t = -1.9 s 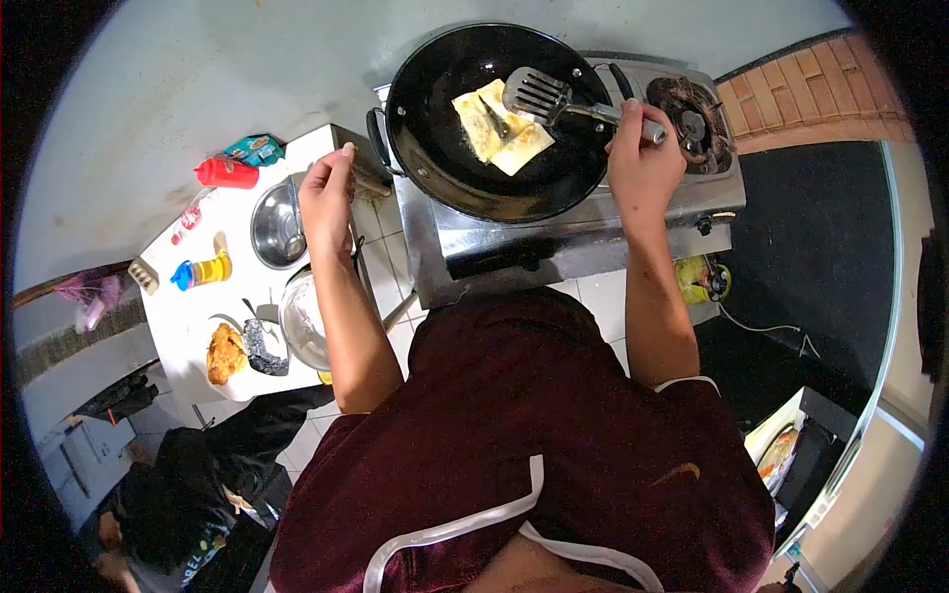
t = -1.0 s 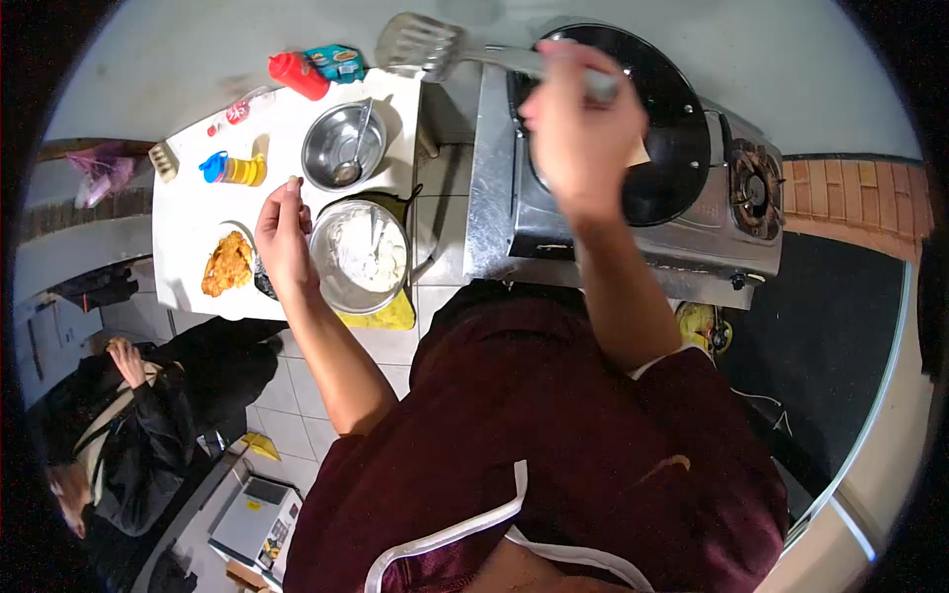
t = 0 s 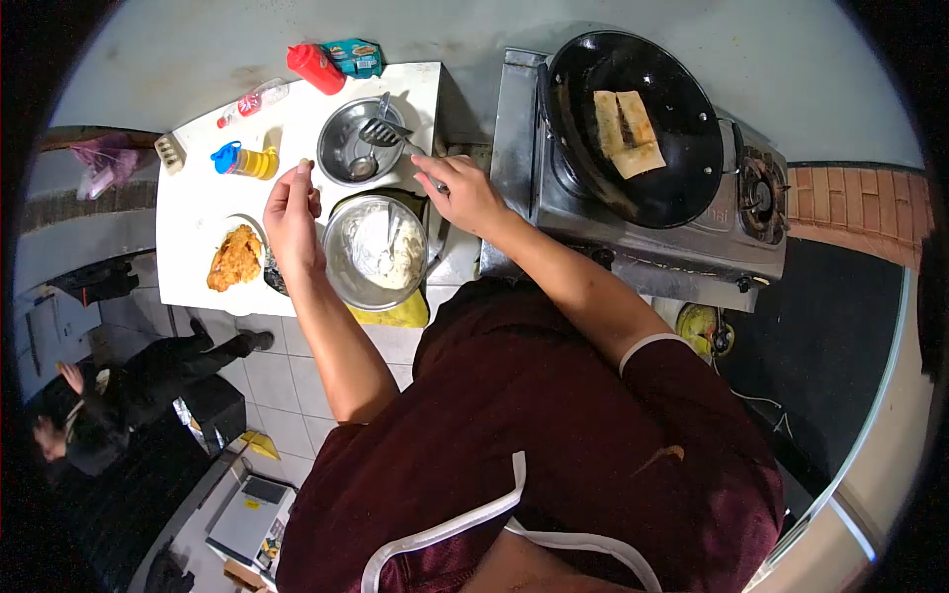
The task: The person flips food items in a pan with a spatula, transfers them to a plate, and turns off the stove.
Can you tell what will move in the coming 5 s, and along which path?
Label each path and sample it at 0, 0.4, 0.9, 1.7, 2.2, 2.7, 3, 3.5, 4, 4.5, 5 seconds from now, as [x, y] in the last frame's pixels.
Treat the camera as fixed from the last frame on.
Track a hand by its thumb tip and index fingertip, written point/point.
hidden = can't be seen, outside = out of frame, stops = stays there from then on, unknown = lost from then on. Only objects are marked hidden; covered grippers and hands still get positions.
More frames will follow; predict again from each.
slotted metal spatula: [402, 141] [417, 98] [712, 126] [725, 130] [714, 174] [744, 133] [708, 117] [712, 127] [707, 128] [707, 138] [696, 142]
fried spring roll: [636, 117] [636, 117] [636, 117] [636, 117] [636, 117] [636, 117] [629, 120] [633, 125] [657, 135] [677, 127] [676, 120]
left hand: [303, 164]/[311, 160] [308, 149]/[317, 149] [473, 90]/[475, 97] [513, 127]/[510, 136] [495, 103]/[493, 112] [515, 96]/[515, 104] [515, 100]/[514, 107] [519, 103]/[516, 112] [517, 101]/[514, 109] [513, 99]/[510, 108] [501, 101]/[501, 110]
right hand: [421, 175]/[417, 158] [484, 158]/[484, 129] [748, 169]/[743, 157] [737, 163]/[742, 153] [750, 195]/[745, 187] [760, 170]/[758, 161] [729, 148]/[727, 135] [727, 150]/[728, 140] [718, 155]/[719, 144] [713, 156]/[716, 147] [741, 122]/[733, 128]

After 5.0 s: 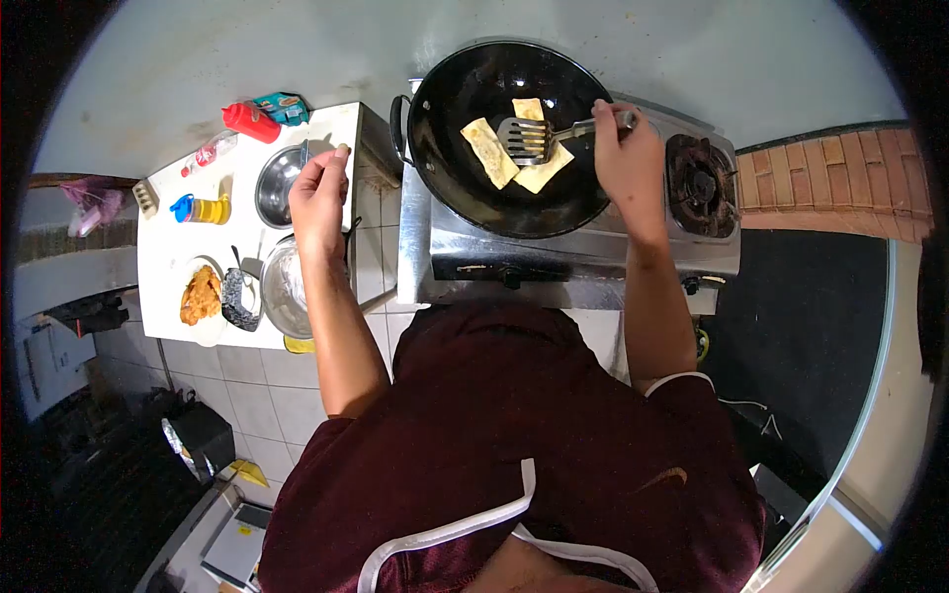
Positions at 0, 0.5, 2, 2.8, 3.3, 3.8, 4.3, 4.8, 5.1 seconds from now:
slotted metal spatula: [558, 136] [568, 130] [559, 131] [606, 142] [577, 140] [586, 162] [593, 146] [603, 142] [594, 128]
fried spring roll: [529, 119] hidden [538, 137] [522, 127] stops
fried spring roll: [544, 168] [544, 168] [544, 168] [533, 176] [524, 170] [529, 183] [538, 137] [533, 146] [533, 146]
left hand: [341, 147]/[348, 153] [337, 144]/[343, 151] [356, 143]/[362, 149] [361, 149]/[364, 155] [351, 149]/[358, 156] unknown
right hand: [605, 99]/[607, 110] [621, 128]/[621, 132] [598, 148]/[600, 139] [646, 102]/[651, 106] [655, 129]/[647, 131] [648, 156]/[645, 157] [620, 174]/[624, 163] [633, 161]/[637, 154] [625, 150]/[628, 141]

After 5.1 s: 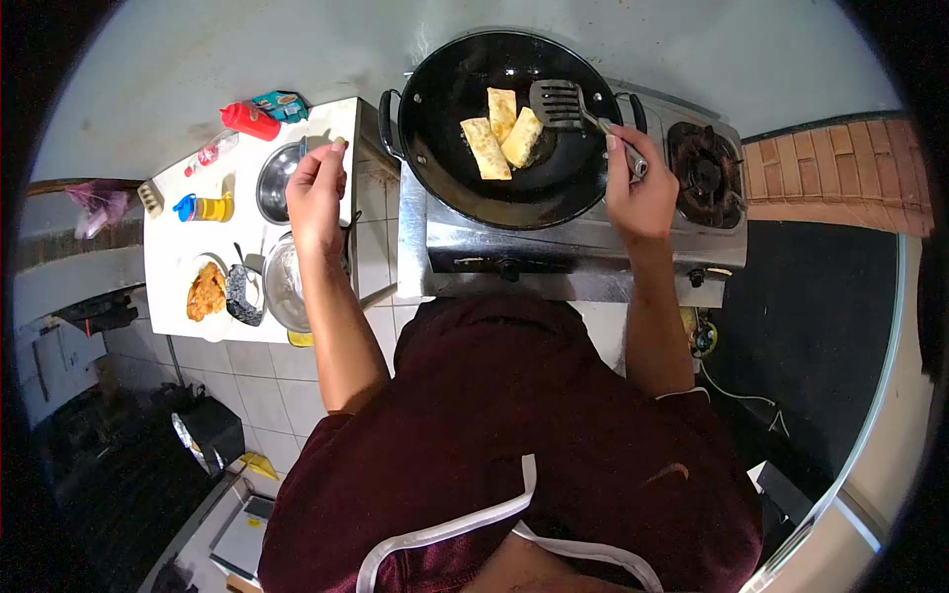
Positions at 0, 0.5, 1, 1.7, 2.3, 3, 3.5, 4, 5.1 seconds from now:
slotted metal spatula: [584, 116] [589, 120] [587, 120] [548, 116] [606, 114] [511, 72] [577, 90] [524, 126] [581, 110]
fried spring roll: [522, 136] [528, 143] [535, 146] [530, 142] [544, 127] [534, 133] stops
left hand: [338, 140]/[344, 146] [350, 151]/[356, 157] [372, 175]/[376, 182] [370, 172]/[375, 177] [353, 146]/[358, 153] [352, 135]/[360, 140] [353, 133]/[359, 139] [353, 132]/[361, 137] [350, 141]/[356, 148]
right hand: [617, 137]/[620, 128] [629, 145]/[631, 134] [630, 148]/[632, 136] [584, 161]/[586, 142] [637, 149]/[639, 138] [545, 104]/[544, 86] [598, 118]/[600, 103] [572, 158]/[572, 141] [609, 137]/[614, 126]

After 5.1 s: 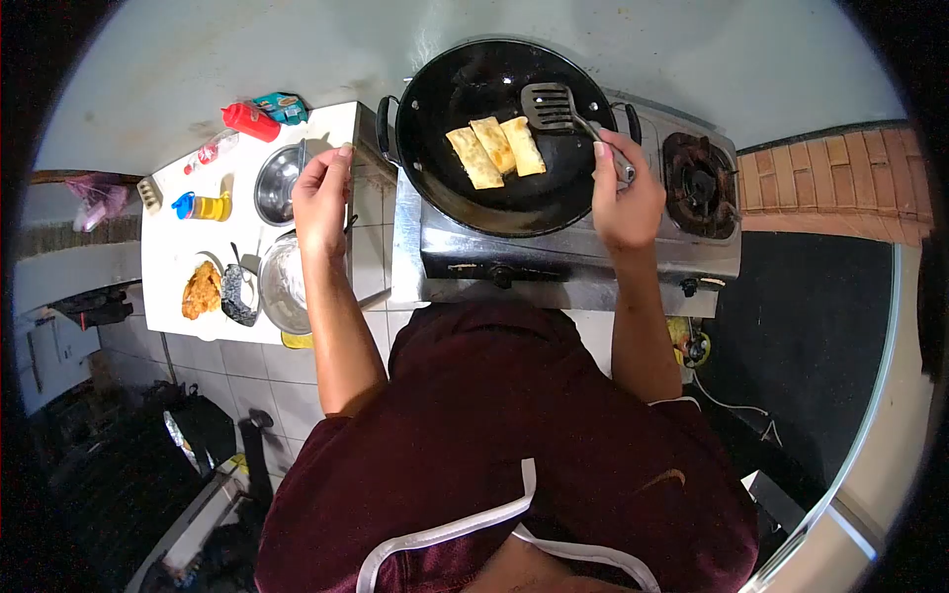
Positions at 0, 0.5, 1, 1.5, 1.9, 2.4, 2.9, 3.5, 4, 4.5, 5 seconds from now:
slotted metal spatula: [575, 119] [588, 113] [597, 117] [588, 112] [580, 134] [590, 119] [548, 145] [553, 153] [564, 147] [540, 156] [537, 153]
fried spring roll: [522, 145] [522, 145] [522, 145] [522, 145] [543, 146] [532, 131] [516, 116] [508, 115] stops
left hand: [347, 145]/[353, 152] [344, 150]/[350, 156] [361, 167]/[366, 173] [382, 197]/[385, 203] [370, 193]/[374, 199] [347, 163]/[352, 168] [352, 151]/[358, 156] [351, 147]/[357, 153] [342, 142]/[349, 147] [341, 142]/[347, 146] [334, 142]/[340, 149]
right hand: [603, 146]/[607, 135] [618, 147]/[621, 137] [631, 149]/[632, 136] [614, 143]/[616, 130] [611, 158]/[613, 147] [617, 151]/[621, 140] [577, 174]/[581, 164] [623, 155]/[615, 157] [624, 152]/[618, 153] [588, 159]/[588, 162] [615, 159]/[607, 162]

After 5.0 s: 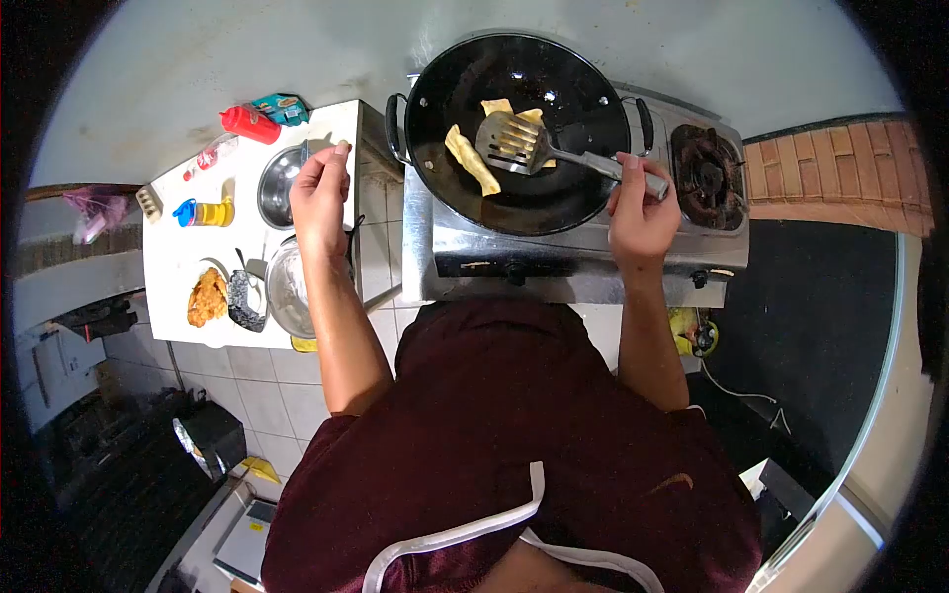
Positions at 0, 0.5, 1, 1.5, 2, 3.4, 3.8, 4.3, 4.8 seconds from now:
slotted metal spatula: [553, 151] [572, 134] [593, 119] [580, 105] [597, 97] [614, 130] [602, 146] [574, 125] [572, 91]
fried spring roll: [470, 160] [498, 148] [498, 148] [498, 148] [498, 148] [498, 148] [498, 148] [482, 162] [500, 151]
fried spring roll: [501, 114] [501, 114] [501, 114] [501, 114] [501, 114] [501, 114] [501, 114] [490, 133] [523, 144]
fried spring roll: [537, 132] [537, 132] [537, 132] [549, 147] [565, 152] [543, 141] [542, 124] [521, 132] [535, 160]
left hand: [342, 143]/[348, 150] [341, 145]/[347, 149] [352, 150]/[360, 154] [350, 165]/[358, 168] [358, 169]/[367, 170] [362, 139]/[370, 145] stops
right hand: [633, 157]/[623, 159] [627, 160]/[626, 148] [633, 146]/[637, 135] [610, 100]/[616, 97] [625, 96]/[626, 91] [632, 151]/[638, 140] [617, 166]/[624, 157] [596, 143]/[602, 132] [595, 116]/[600, 107]

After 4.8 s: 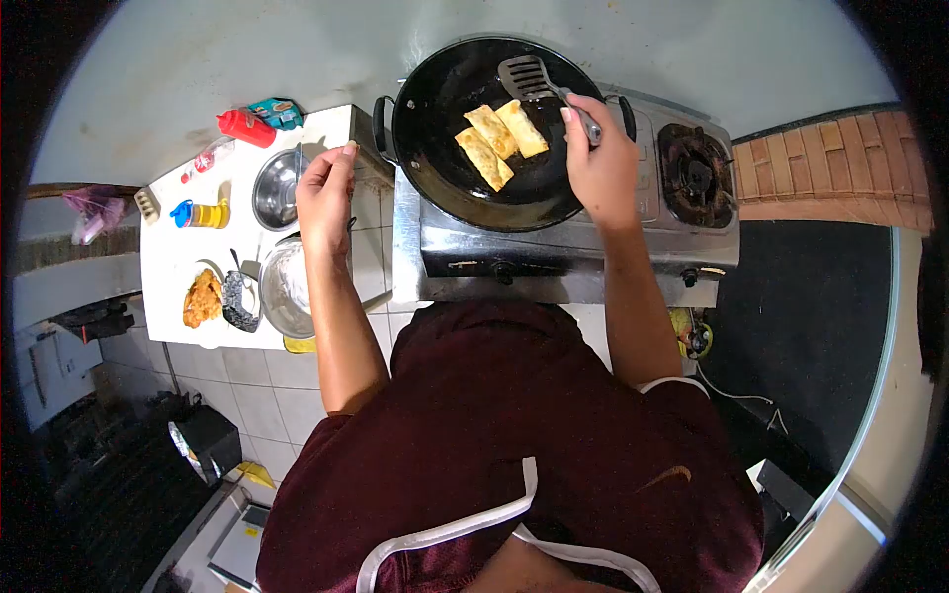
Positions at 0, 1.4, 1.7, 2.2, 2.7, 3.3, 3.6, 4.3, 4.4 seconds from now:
slotted metal spatula: [552, 89] [541, 107] [519, 101] [515, 103] [511, 96] [520, 101] [536, 92] [527, 113] [528, 110]
left hand: [349, 144]/[357, 148] [339, 153]/[346, 159] [341, 152]/[348, 156] [340, 145]/[347, 151] [332, 136]/[338, 141] [326, 139]/[333, 143] [332, 141]/[339, 146] stops
right hand: [574, 112]/[580, 103] [554, 119]/[560, 108] [541, 114]/[547, 105] [521, 106]/[531, 103] [519, 86]/[531, 84] [565, 85]/[574, 92] [574, 82]/[583, 85] [566, 90]/[573, 98] [573, 89]/[578, 97]

